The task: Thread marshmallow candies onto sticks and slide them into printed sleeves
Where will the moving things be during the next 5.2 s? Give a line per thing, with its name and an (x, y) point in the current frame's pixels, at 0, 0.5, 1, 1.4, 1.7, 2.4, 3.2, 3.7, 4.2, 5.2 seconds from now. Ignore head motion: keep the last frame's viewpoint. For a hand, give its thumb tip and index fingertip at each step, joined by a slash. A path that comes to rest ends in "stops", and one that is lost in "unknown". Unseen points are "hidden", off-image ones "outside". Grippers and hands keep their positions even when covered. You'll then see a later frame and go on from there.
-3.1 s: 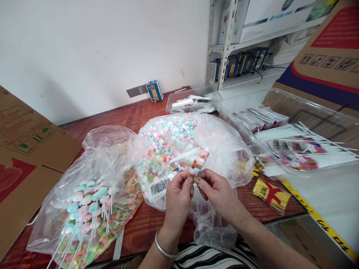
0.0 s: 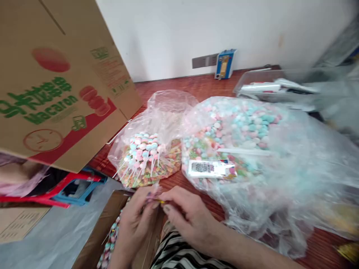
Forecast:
printed clear candy sleeve: (210, 169) (210, 169) (213, 164) (233, 167) (228, 164) (215, 175) (210, 178) (213, 175) (208, 171) (140, 198)
left hand: (153, 200)/(159, 191) (160, 210)/(154, 221) (252, 222)/(256, 220) (234, 179)/(237, 162) (225, 162)/(224, 162) (219, 171)/(214, 170) (216, 174)/(211, 173) (213, 171)/(210, 173) (210, 168)/(209, 169) (137, 180)/(136, 184)
right hand: (168, 208)/(157, 210) (233, 169)/(231, 157) (239, 165)/(230, 158) (249, 165)/(243, 172) (244, 171)/(243, 163) (233, 178)/(234, 195) (229, 183)/(219, 180) (224, 187)/(221, 182) (227, 181)/(221, 176) (191, 168)/(185, 169)

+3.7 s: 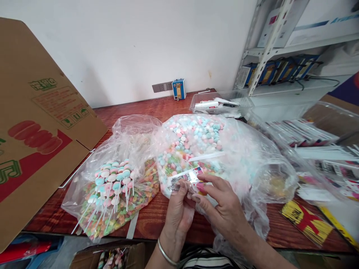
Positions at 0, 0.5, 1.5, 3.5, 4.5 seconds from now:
printed clear candy sleeve: (186, 187) (181, 185) (113, 246) (150, 188) (152, 186)
left hand: (187, 183)/(185, 185) (184, 180)/(183, 182) (105, 224)/(105, 230) (156, 183)/(156, 185) (162, 179)/(160, 178)
right hand: (197, 195)/(195, 191) (198, 188)/(192, 186) (165, 188)/(160, 190) (229, 202)/(225, 205) (233, 212)/(226, 205)

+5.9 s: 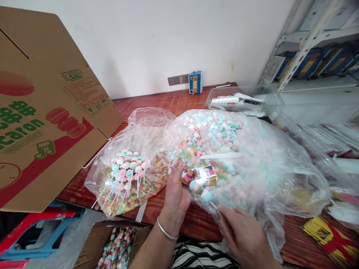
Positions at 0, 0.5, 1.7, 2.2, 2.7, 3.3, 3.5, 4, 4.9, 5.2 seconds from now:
printed clear candy sleeve: (178, 170) (182, 168) (180, 168) (190, 168) (194, 166) (193, 167) (197, 165) (193, 167) (193, 167) (190, 170)
pastel marshmallow skewer: (194, 185) (193, 181) (192, 180) (196, 175) (199, 171) (196, 172) (198, 169) (195, 169) (195, 169) (191, 172)
left hand: (183, 161)/(184, 165) (183, 162)/(190, 166) (181, 158)/(184, 165) (194, 164)/(200, 170) (206, 166)/(208, 170) (194, 158)/(196, 164) (203, 162)/(204, 168) (199, 160)/(202, 162) (193, 158)/(193, 155) (187, 154)/(189, 159)
right hand: (221, 216)/(216, 211) (217, 204)/(214, 219) (215, 205)/(215, 219) (217, 201)/(215, 212) (214, 195)/(214, 207) (214, 201)/(210, 205) (216, 196)/(214, 207) (212, 192)/(211, 204) (218, 197)/(215, 207) (212, 200)/(212, 213)

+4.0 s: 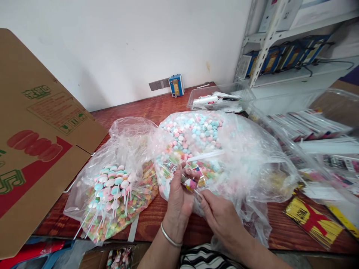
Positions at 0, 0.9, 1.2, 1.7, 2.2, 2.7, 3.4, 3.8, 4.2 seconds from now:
printed clear candy sleeve: (178, 173) (178, 173) (176, 177) (178, 175) (191, 163) (192, 164) (194, 163) (181, 177) (184, 179)
pastel marshmallow skewer: (180, 175) (180, 175) (177, 179) (180, 177) (191, 163) (192, 164) (194, 163) (180, 177) (183, 179)
left hand: (183, 165)/(186, 166) (176, 164)/(177, 161) (171, 161)/(174, 165) (178, 162)/(180, 164) (199, 181)/(190, 176) (196, 181)/(196, 180) (205, 192)/(208, 197) (175, 166)/(178, 160) (186, 174)/(185, 167)
right hand: (199, 196)/(200, 208) (205, 199)/(204, 210) (200, 204)/(202, 217) (199, 202)/(200, 212) (208, 188)/(208, 199) (207, 190)/(208, 200) (209, 184)/(207, 193) (202, 195)/(200, 202) (201, 187)/(201, 192)

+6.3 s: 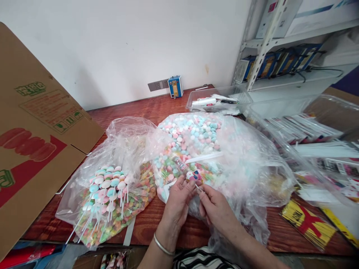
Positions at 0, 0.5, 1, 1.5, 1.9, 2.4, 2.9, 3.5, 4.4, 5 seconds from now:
printed clear candy sleeve: (187, 170) (189, 169) (191, 167) (192, 166) (190, 168) (195, 168) (184, 165) (185, 168) (185, 183) (233, 183)
pastel marshmallow skewer: (187, 170) (189, 171) (191, 169) (193, 168) (191, 169) (195, 170) (184, 165) (185, 168) (185, 183) (235, 187)
left hand: (194, 179)/(193, 173) (188, 178)/(186, 176) (190, 175)/(189, 177) (192, 179)/(191, 178) (188, 179)/(189, 178) (195, 185)/(198, 184) (192, 178)/(199, 177) (196, 184)/(203, 179) (208, 205)/(204, 202) (258, 217)/(253, 215)
right hand: (197, 191)/(196, 201) (197, 194)/(187, 188) (192, 186)/(199, 199) (193, 189)/(199, 198) (194, 191)/(201, 201) (198, 188)/(202, 198) (198, 198)/(202, 209) (200, 181)/(202, 191) (208, 202)/(205, 209) (237, 208)/(233, 205)

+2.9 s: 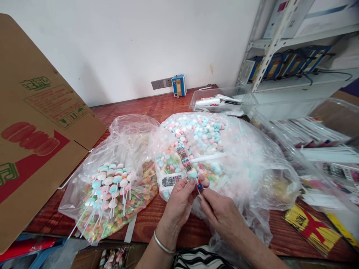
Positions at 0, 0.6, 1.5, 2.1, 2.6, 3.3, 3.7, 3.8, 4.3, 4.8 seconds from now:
printed clear candy sleeve: (187, 164) (188, 168) (188, 183) (237, 185) (222, 168) (233, 182) (225, 174) (225, 173) (216, 165) (212, 163)
pastel marshmallow skewer: (187, 164) (188, 168) (188, 183) (239, 189) (222, 169) (233, 182) (225, 174) (225, 173) (216, 165) (212, 163)
gold twist tie: hidden hidden hidden hidden hidden (244, 189) (219, 186) (217, 186) (215, 185) (209, 182)
left hand: (195, 178)/(203, 178) (200, 185)/(206, 179) (212, 206)/(206, 203) (263, 220)/(257, 217) (236, 189)/(232, 185) (211, 185)/(218, 188) (211, 187)/(215, 184) (211, 187)/(216, 182) (215, 183)/(214, 182) (207, 180)/(211, 184)
right hand: (201, 199)/(204, 209) (204, 181)/(205, 191) (211, 203)/(209, 210) (239, 210)/(236, 206) (298, 204)/(288, 200) (262, 196)/(259, 198) (225, 184)/(223, 188) (224, 184)/(222, 187) (218, 183)/(220, 185) (211, 186)/(215, 183)

